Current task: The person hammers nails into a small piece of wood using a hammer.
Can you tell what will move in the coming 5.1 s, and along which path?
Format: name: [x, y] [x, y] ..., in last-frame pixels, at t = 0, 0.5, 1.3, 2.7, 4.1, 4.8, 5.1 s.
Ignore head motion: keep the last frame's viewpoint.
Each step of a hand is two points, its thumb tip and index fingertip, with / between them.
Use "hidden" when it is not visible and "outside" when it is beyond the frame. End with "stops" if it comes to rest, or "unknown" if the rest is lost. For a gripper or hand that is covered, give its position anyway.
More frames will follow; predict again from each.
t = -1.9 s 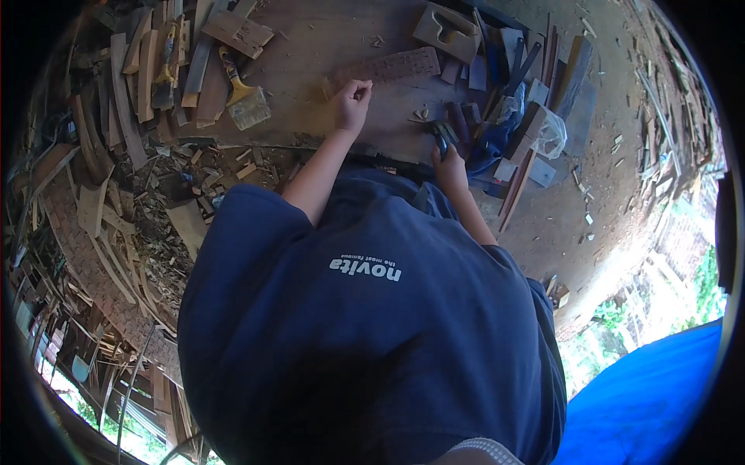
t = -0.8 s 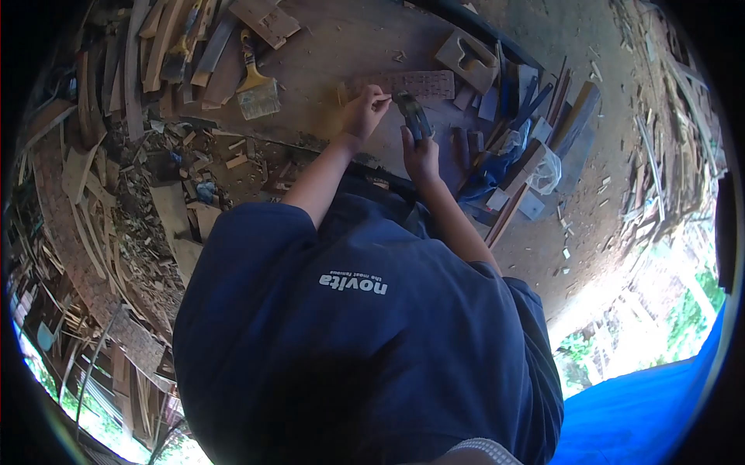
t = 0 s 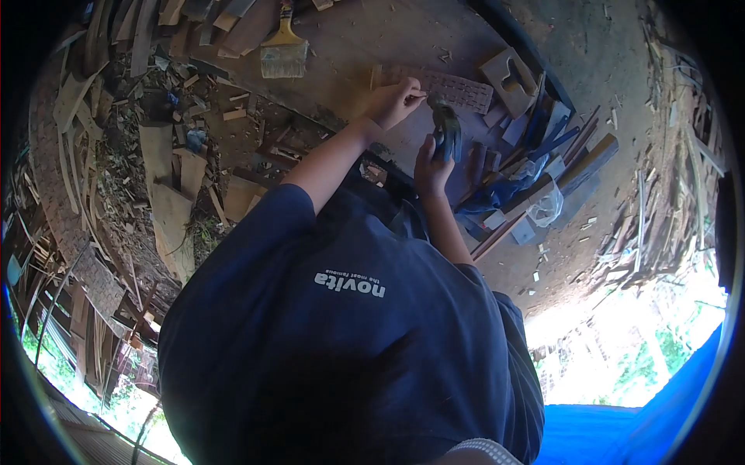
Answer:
dark claw hammer: [446, 129] [441, 120] [460, 150] [475, 154] stops
left hand: [422, 100]/[416, 87] [423, 100]/[417, 87] [423, 103]/[420, 93] [514, 86]/[512, 83] [439, 96]/[440, 89] [443, 101]/[446, 96] [445, 104]/[444, 96]
right hand: [427, 135]/[436, 126] [426, 133]/[431, 130] [452, 160]/[450, 165] [473, 163]/[462, 163] [469, 160]/[454, 165] [468, 160]/[454, 163] [470, 160]/[460, 168]

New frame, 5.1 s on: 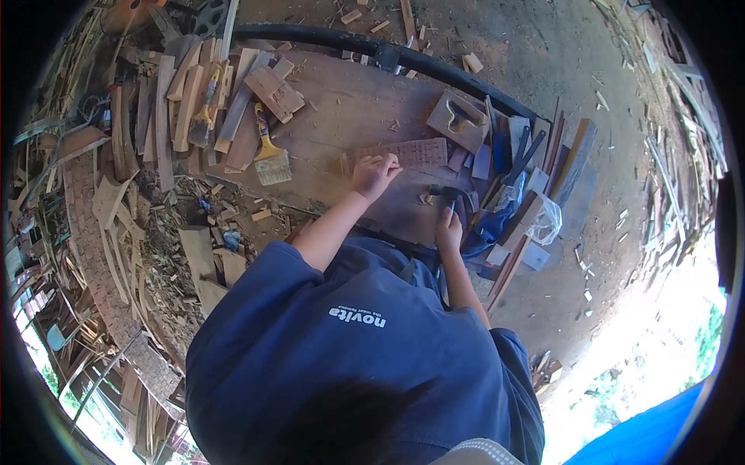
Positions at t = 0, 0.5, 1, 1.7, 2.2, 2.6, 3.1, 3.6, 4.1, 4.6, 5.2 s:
dark claw hammer: [451, 198] [421, 183] [410, 182] [422, 187] [416, 186] [409, 183] [418, 184] [412, 183] [412, 185] [409, 184] [402, 183]
right hand: [447, 208]/[444, 218] [412, 194]/[419, 195] [403, 195]/[411, 195] [409, 200]/[416, 197] [406, 198]/[415, 192] [401, 195]/[410, 190] [405, 195]/[412, 191] [401, 196]/[410, 186] stops

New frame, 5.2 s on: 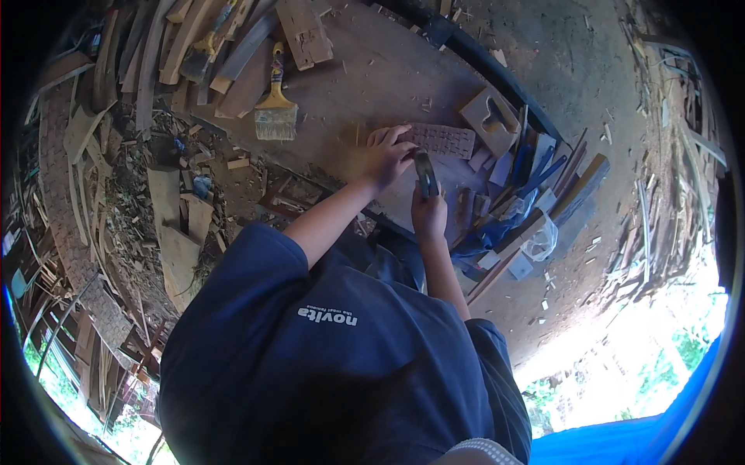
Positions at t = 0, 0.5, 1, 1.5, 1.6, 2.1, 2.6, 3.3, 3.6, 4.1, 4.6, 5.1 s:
dark claw hammer: [425, 172] [440, 219] [443, 209] [446, 202] [446, 204] [451, 219] [448, 215] stops
left hand: [413, 157]/[414, 150] [402, 161]/[416, 155] [456, 183]/[483, 161] [452, 180]/[477, 166] [449, 179]/[475, 163] [432, 178]/[468, 171] [444, 179]/[469, 173] [500, 129]/[502, 124] [499, 126]/[500, 121] [498, 118]/[494, 114] [496, 120]/[492, 109] [507, 125]/[503, 123]
right hand: [419, 185]/[428, 181] [435, 231]/[437, 240] [436, 216]/[429, 225] [424, 234]/[423, 229] [422, 234]/[423, 226] [441, 233]/[436, 231] [443, 226]/[439, 227] [445, 224]/[439, 230] [449, 226]/[446, 232] [450, 222]/[449, 228] stops

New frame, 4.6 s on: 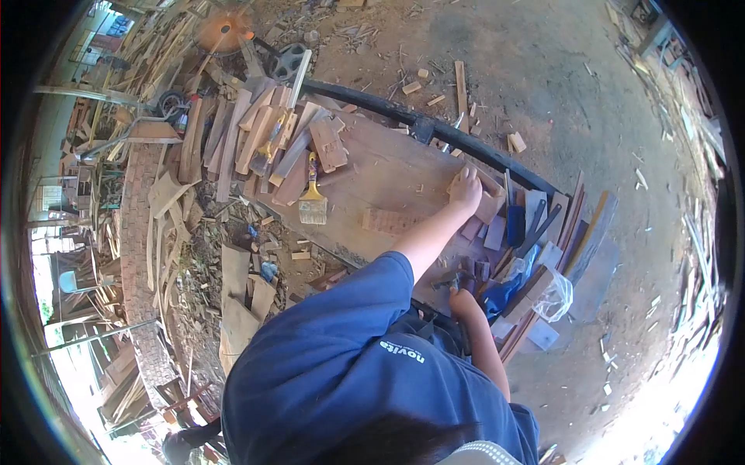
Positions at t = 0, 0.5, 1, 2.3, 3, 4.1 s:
left hand: [477, 189]/[472, 181] [480, 189]/[476, 188] [477, 191]/[478, 187] [397, 214]/[399, 211] [377, 221]/[381, 216] [390, 211]/[386, 204]

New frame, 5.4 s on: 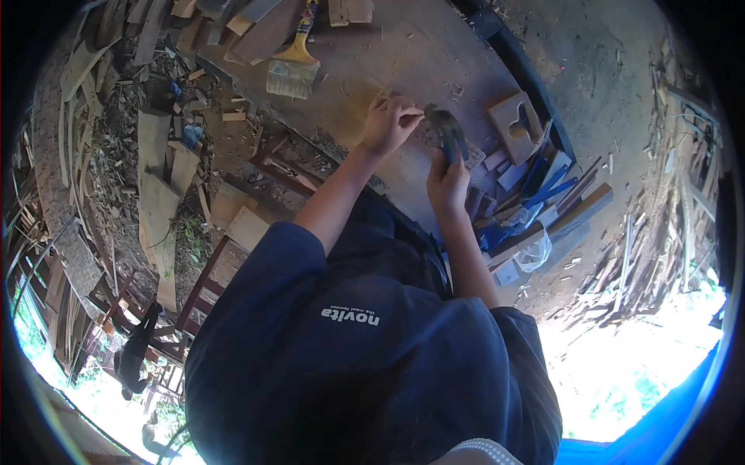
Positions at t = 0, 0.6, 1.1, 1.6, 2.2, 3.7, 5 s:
dark claw hammer: [448, 135] [442, 135] [464, 172] [459, 234] [465, 241] [471, 232] [442, 127]
left hand: [419, 118]/[414, 109] [417, 118]/[413, 108] [421, 120]/[420, 107] [524, 133]/[524, 130] [524, 127]/[523, 118] [418, 106]/[414, 105] [413, 111]/[413, 108]
right hand: [435, 152]/[446, 137] [433, 157]/[443, 141] [456, 189]/[467, 178] [455, 243]/[460, 244] [461, 250]/[464, 251] [460, 242]/[464, 247] [427, 142]/[438, 134]

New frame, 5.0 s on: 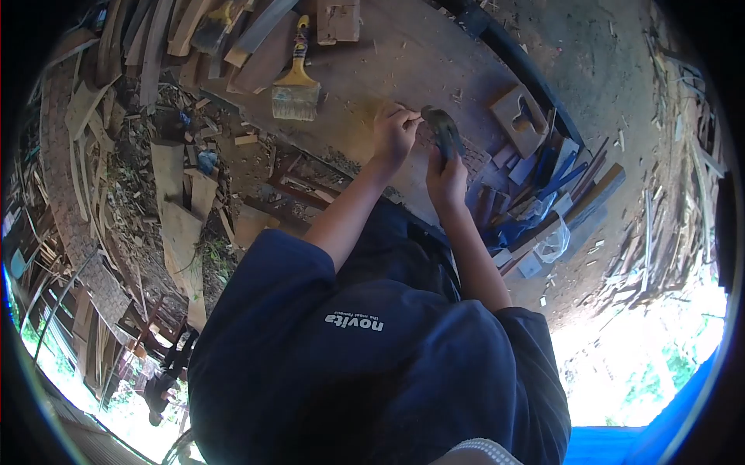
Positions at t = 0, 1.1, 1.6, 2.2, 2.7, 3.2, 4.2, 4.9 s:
dark claw hammer: [445, 133] [448, 132] [441, 132] [447, 126] [448, 136] [438, 130] [471, 232] [466, 234]
left hand: [415, 120]/[415, 117] [419, 115]/[419, 108] [414, 112]/[417, 111] [420, 115]/[417, 112] [418, 118]/[417, 116] [420, 119]/[415, 119] [460, 121]/[464, 111] [528, 121]/[526, 117]
right hand: [432, 149]/[442, 140] [435, 148]/[445, 136] [434, 148]/[444, 138] [436, 145]/[446, 132] [435, 148]/[444, 132] [438, 148]/[444, 133] [464, 245]/[473, 238] [457, 248]/[465, 245]

